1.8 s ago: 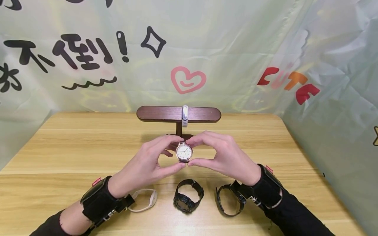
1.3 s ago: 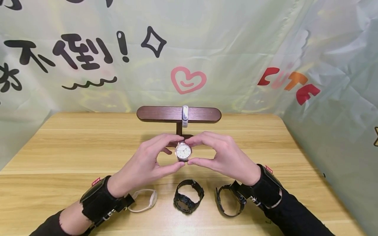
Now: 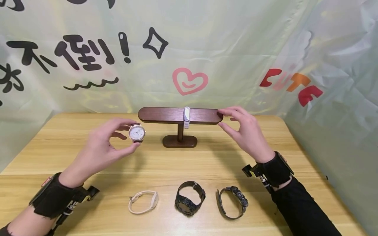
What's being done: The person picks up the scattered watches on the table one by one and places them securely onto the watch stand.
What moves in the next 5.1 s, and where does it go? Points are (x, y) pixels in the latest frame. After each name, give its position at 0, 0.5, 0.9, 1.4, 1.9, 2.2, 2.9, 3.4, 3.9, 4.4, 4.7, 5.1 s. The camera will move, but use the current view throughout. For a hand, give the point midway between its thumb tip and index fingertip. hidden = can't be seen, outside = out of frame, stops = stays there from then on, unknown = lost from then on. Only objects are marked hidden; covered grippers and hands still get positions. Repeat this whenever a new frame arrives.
white-faced analog watch: (137, 133) (128, 123) (131, 117) (138, 115) (142, 114) (143, 113) (153, 114) (158, 114) (166, 113) (172, 114) (173, 114) (175, 114)
left hand: (140, 135) (130, 125) (134, 119) (140, 117) (144, 117) (146, 116) (156, 117) (162, 117) (169, 117) (175, 117) (177, 117) (178, 117)

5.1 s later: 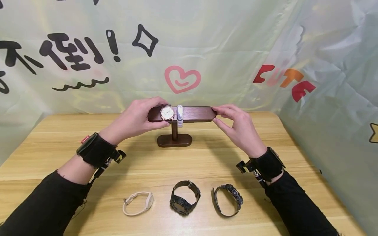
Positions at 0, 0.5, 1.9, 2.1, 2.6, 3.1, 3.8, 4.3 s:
black digital sports watch: (184, 199) (184, 199) (184, 199) (184, 199) (184, 199) (184, 199) (185, 198) (181, 191)
left hand: (171, 116) (172, 115) (168, 120) (168, 122) (179, 144) (187, 175) (189, 200) (184, 191)
right hand: (217, 115) (217, 115) (216, 117) (216, 118) (216, 120) (213, 128) (202, 141) (199, 144)

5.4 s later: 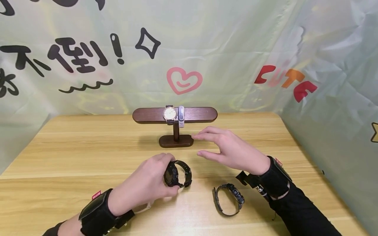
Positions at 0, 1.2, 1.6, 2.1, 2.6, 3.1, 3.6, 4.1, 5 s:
black digital sports watch: (176, 174) (177, 160) (178, 160) (177, 159) (176, 156) (179, 152) (183, 152) (185, 159) (187, 167)
left hand: (179, 175) (181, 160) (181, 162) (179, 162) (176, 157) (179, 157) (181, 159) (179, 161) (187, 168)
right hand: (197, 148) (185, 157) (184, 159) (184, 158) (186, 156) (191, 152) (196, 147) (197, 147) (191, 152)

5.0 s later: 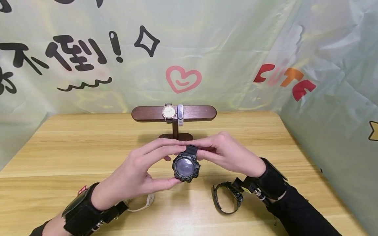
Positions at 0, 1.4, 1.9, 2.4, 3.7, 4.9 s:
black digital sports watch: (186, 165) (185, 149) (198, 136) (211, 124) (222, 112) (200, 114)
left hand: (186, 166) (177, 150) (148, 119) (144, 116) stops
right hand: (191, 151) (191, 151) (202, 138) (216, 126) (226, 114) (205, 117)

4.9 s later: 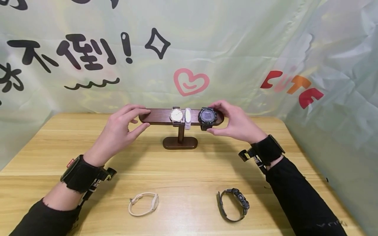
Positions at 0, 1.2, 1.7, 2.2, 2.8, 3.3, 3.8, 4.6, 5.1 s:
black digital sports watch: (207, 117) (200, 116) stops
left hand: (151, 119) (151, 117) (151, 117) (151, 117) (151, 117) (151, 118) (157, 123) (188, 165) (191, 172)
right hand: (212, 120) (204, 119) (204, 119) (204, 119) (204, 119) (212, 120) (229, 143) (238, 181) (242, 194)

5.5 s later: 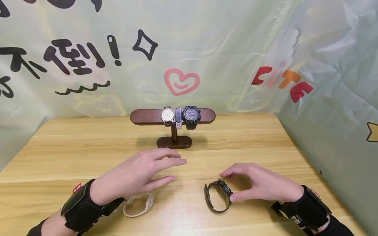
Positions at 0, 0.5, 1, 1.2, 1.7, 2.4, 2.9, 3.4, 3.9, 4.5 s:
black sports watch with loose strap end: (220, 195) (213, 192) (209, 189) (206, 187) (199, 181) (192, 163) (185, 153) (178, 150) stops
left hand: (183, 173) (183, 172) (183, 173) (183, 173) (181, 170) (179, 161) (177, 156) (174, 153) stops
right hand: (229, 189) (220, 188) (211, 190) (208, 189) (201, 183) (196, 165) (190, 156) (181, 152) stops

